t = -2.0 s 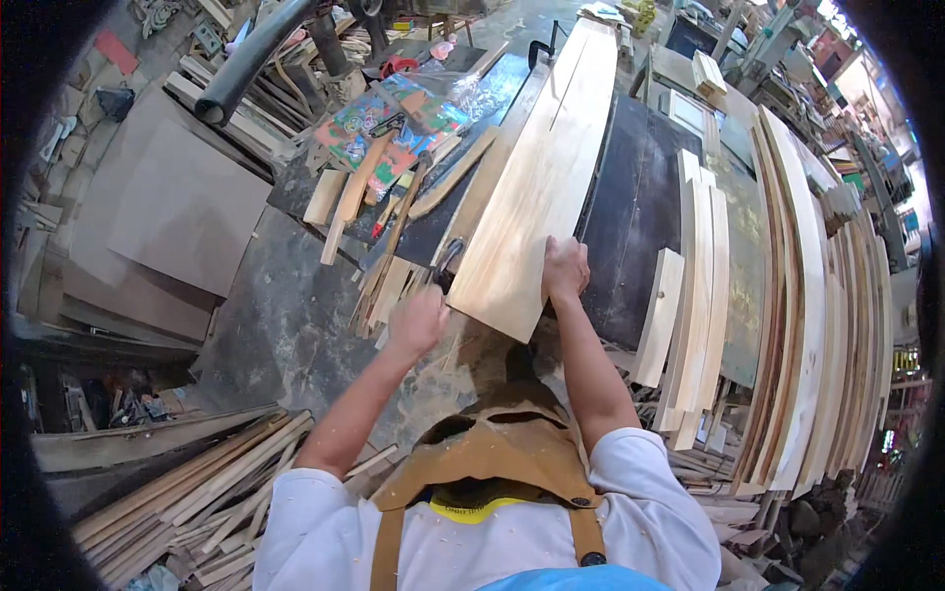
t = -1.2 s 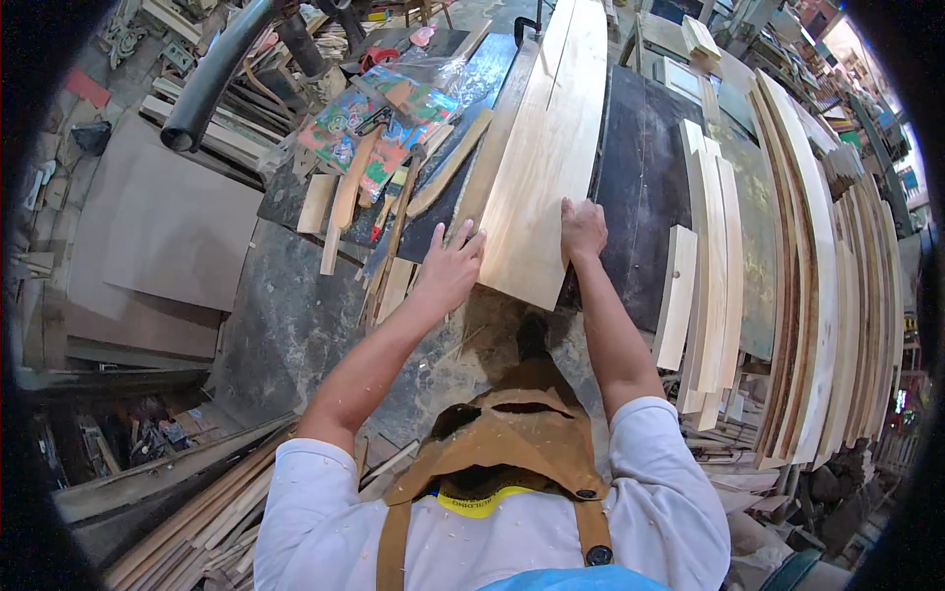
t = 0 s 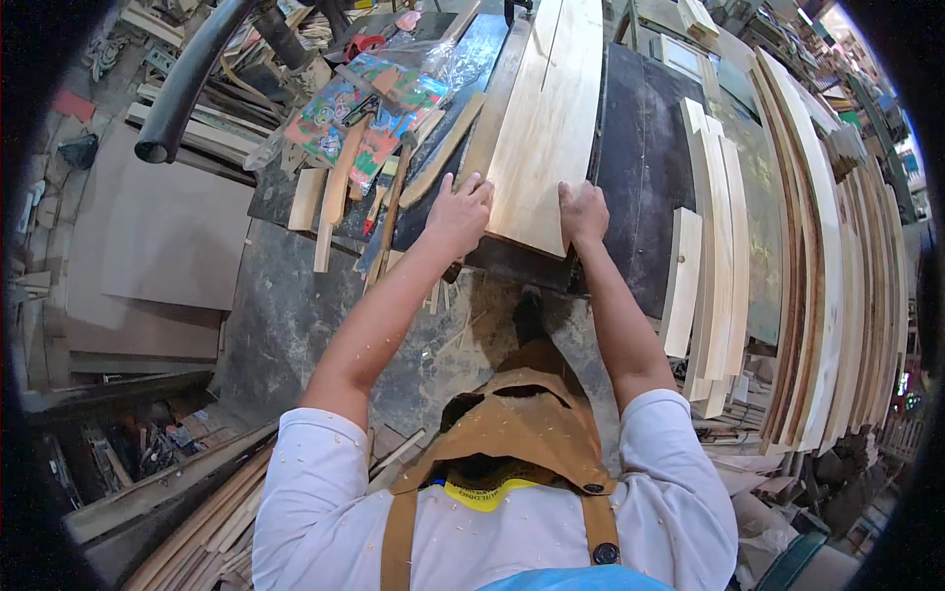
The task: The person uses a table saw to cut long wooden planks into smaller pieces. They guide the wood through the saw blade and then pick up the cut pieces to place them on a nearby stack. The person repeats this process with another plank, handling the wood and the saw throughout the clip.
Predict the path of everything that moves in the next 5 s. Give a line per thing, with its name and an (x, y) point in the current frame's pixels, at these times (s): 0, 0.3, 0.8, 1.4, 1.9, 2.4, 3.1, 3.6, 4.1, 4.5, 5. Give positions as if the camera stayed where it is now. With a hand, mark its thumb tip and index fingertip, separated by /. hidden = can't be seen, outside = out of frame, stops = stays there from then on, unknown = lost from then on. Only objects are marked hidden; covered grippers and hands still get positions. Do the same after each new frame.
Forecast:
long pale wooden plank: (552, 106) (553, 104) (559, 92) (564, 76) (568, 71) (572, 59) (573, 59) (575, 52) (576, 47) (577, 28) (593, 39)
narrow pale wooden strip: hidden hidden hidden hidden hidden hidden hidden (538, 52) (538, 46) (540, 24) (549, 26)
left hand: (476, 230)/(486, 194) (479, 215)/(490, 178) (487, 182)/(496, 156) (492, 156)/(502, 139) (499, 146)/(503, 129) (501, 148)/(507, 120) (503, 131)/(510, 107) (507, 111)/(513, 97) (510, 102)/(515, 84) (511, 88)/(515, 68) (490, 136)/(484, 109)
right hand: (562, 187)/(581, 191) (565, 172)/(582, 178) (570, 148)/(586, 156) (574, 131)/(590, 140) (576, 119)/(591, 129) (579, 115)/(591, 125) (579, 103)/(592, 113) (581, 91)/(594, 101) (581, 81)/(595, 91) (582, 72)/(595, 82) (611, 81)/(616, 93)

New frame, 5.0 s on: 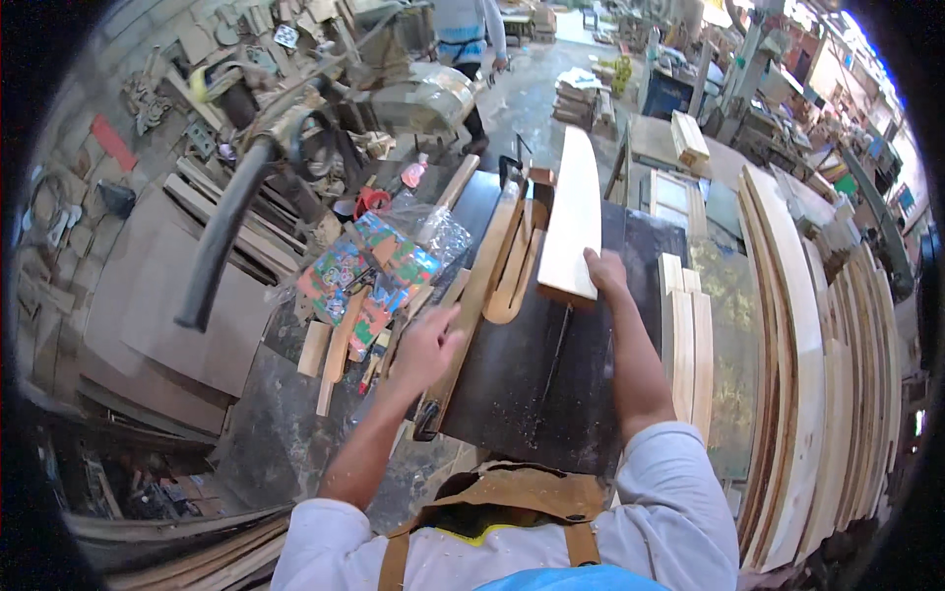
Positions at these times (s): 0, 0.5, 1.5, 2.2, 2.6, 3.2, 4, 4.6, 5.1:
long pale wooden plank: (576, 204) (572, 384) (591, 510) (572, 529) (550, 584) (556, 585) (550, 505) (562, 427) (564, 440)
left hand: (461, 334)/(457, 307) (478, 511)/(479, 479) outside/(577, 578) (533, 577)/(534, 530) outside/(517, 559) outside (499, 551)/(509, 523) (420, 562)/(416, 556) (449, 560)/(445, 559)
right hand: (590, 250)/(597, 258) (586, 444)/(592, 434) (623, 523)/(595, 513) (584, 546)/(591, 517) outside/(597, 550) outside/(605, 563) (538, 543)/(561, 513) (576, 505)/(563, 494) (507, 493)/(505, 490)

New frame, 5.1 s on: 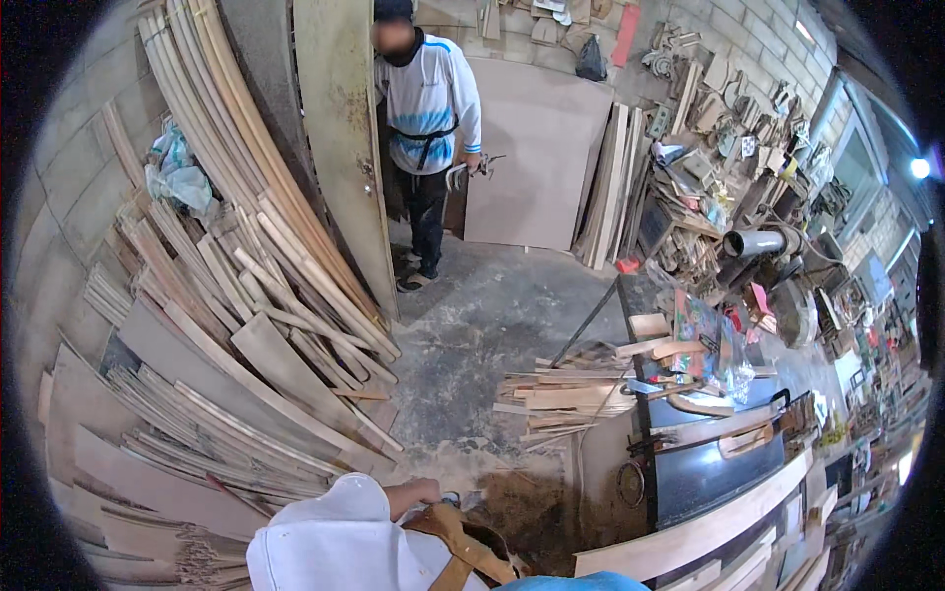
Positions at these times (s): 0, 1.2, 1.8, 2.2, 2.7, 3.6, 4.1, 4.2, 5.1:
long pale wooden plank: (716, 529) (716, 529) (721, 535) (732, 556) (727, 572) outside hidden hidden outside
left hand: (436, 502)/(431, 497) (451, 476)/(444, 470) (581, 543)/(574, 544) (602, 568)/(599, 562) (584, 590)/(577, 588) outside outside outside outside
right hand: (598, 530)/(588, 528) outside (591, 569)/(589, 560) outside/(620, 580) outside outside outside outside outside

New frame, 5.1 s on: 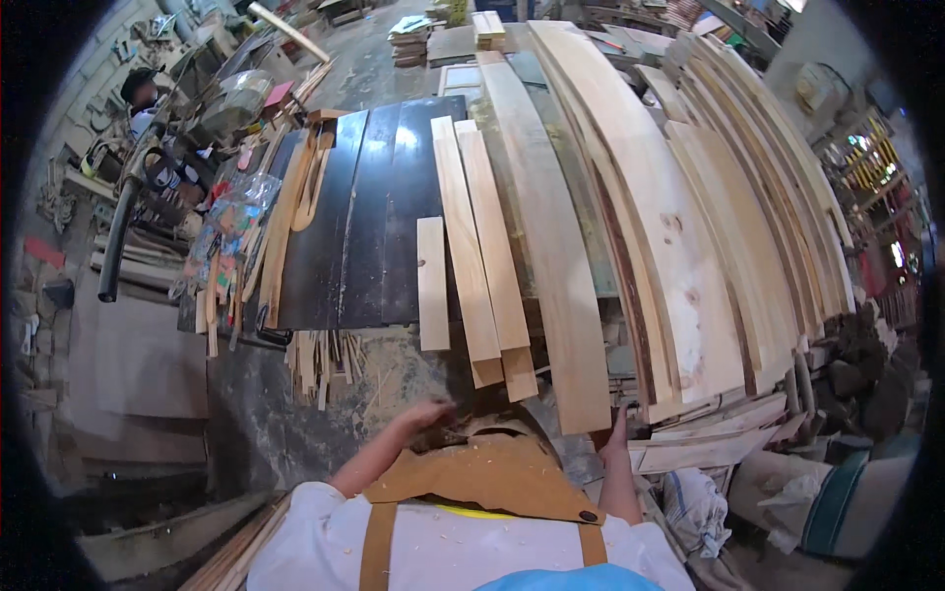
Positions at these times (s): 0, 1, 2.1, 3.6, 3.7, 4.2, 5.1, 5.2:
wide knotty wooden plank: (650, 177) (650, 177) (563, 238) (536, 256) (536, 256) (522, 259) (559, 272) (554, 276)
left hand: (453, 407)/(454, 416) (432, 476)/(431, 481) (516, 376)/(514, 368) (456, 406)/(486, 395) (445, 405)/(477, 393) (458, 422)/(489, 406) (520, 428)/(528, 406) (525, 441)/(515, 406)
right hand: (622, 405)/(601, 405) (717, 382)/(704, 381) (626, 405)/(600, 395) (627, 398)/(613, 354) (602, 405)/(605, 354) (569, 410)/(586, 348) (609, 430)/(613, 362) (603, 429)/(608, 361)

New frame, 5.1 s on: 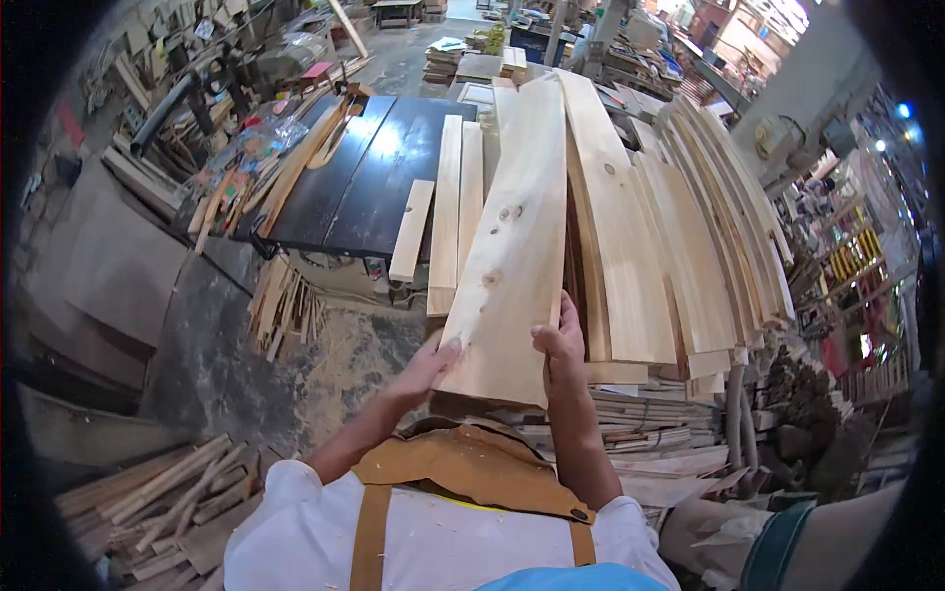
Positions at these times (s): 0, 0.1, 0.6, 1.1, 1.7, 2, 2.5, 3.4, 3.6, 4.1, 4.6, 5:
wide knotty wooden plank: (517, 236) (510, 238) (435, 234) (365, 199) (348, 205) (315, 252) (284, 373) (284, 403) (281, 402) (278, 414) (269, 398) (267, 399)
left hand: (457, 342)/(468, 336) (459, 349)/(456, 325) (413, 361)/(401, 304) (275, 271)/(268, 252) (207, 309)/(207, 298) (172, 409)/(187, 397) (205, 564)/(218, 562) outside outside outside outside outside/(261, 589)
right hand: (537, 334)/(548, 287) (532, 330)/(544, 285) (467, 273)/(467, 250) (456, 185)/(449, 188) (461, 142)/(448, 142) (422, 196)/(410, 193) (311, 371)/(310, 360) (304, 378)/(307, 379) (314, 339)/(324, 312) (295, 426)/(262, 409) (293, 422)/(259, 414) (317, 319)/(338, 297)

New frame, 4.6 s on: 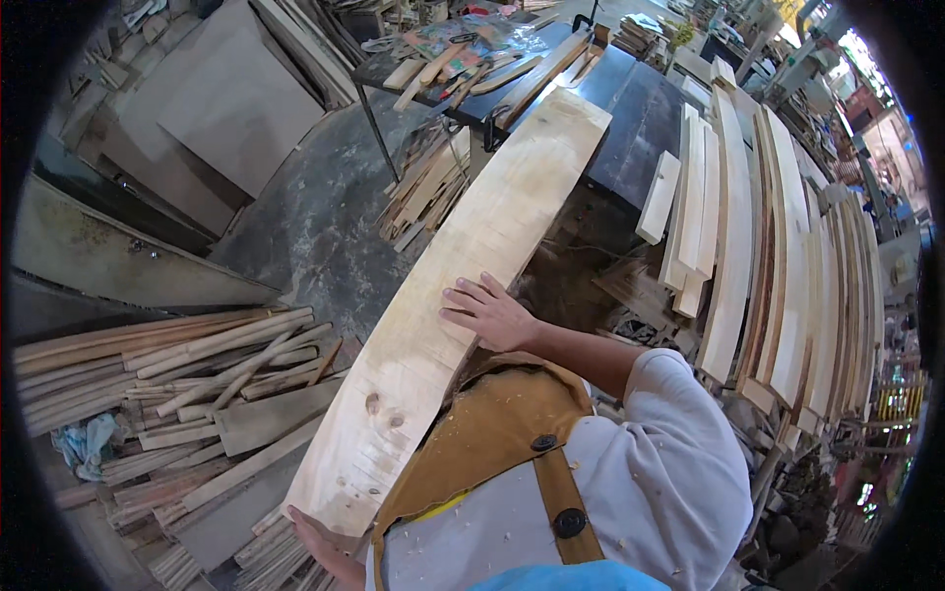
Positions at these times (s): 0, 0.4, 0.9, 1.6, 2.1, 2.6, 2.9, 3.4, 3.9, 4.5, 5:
wide knotty wooden plank: (443, 295) (453, 298) (462, 277) (430, 224) (328, 37) (469, 142) (492, 164) (450, 297) (444, 297) (464, 273) (468, 257)
left hand: (291, 509)/(303, 503) (301, 503)/(317, 497) (309, 492)/(305, 482) (262, 366)/(271, 356) (100, 400)/(100, 340) (363, 319)/(380, 307) (308, 416)/(324, 392) (266, 514)/(277, 500) (293, 519)/(294, 499) (282, 505)/(292, 502) (287, 493)/(297, 494)
right hand: (484, 334)/(450, 313) (539, 236)/(565, 223) (519, 254)/(533, 226) (444, 307)/(414, 277) (343, 65)/outside unknown

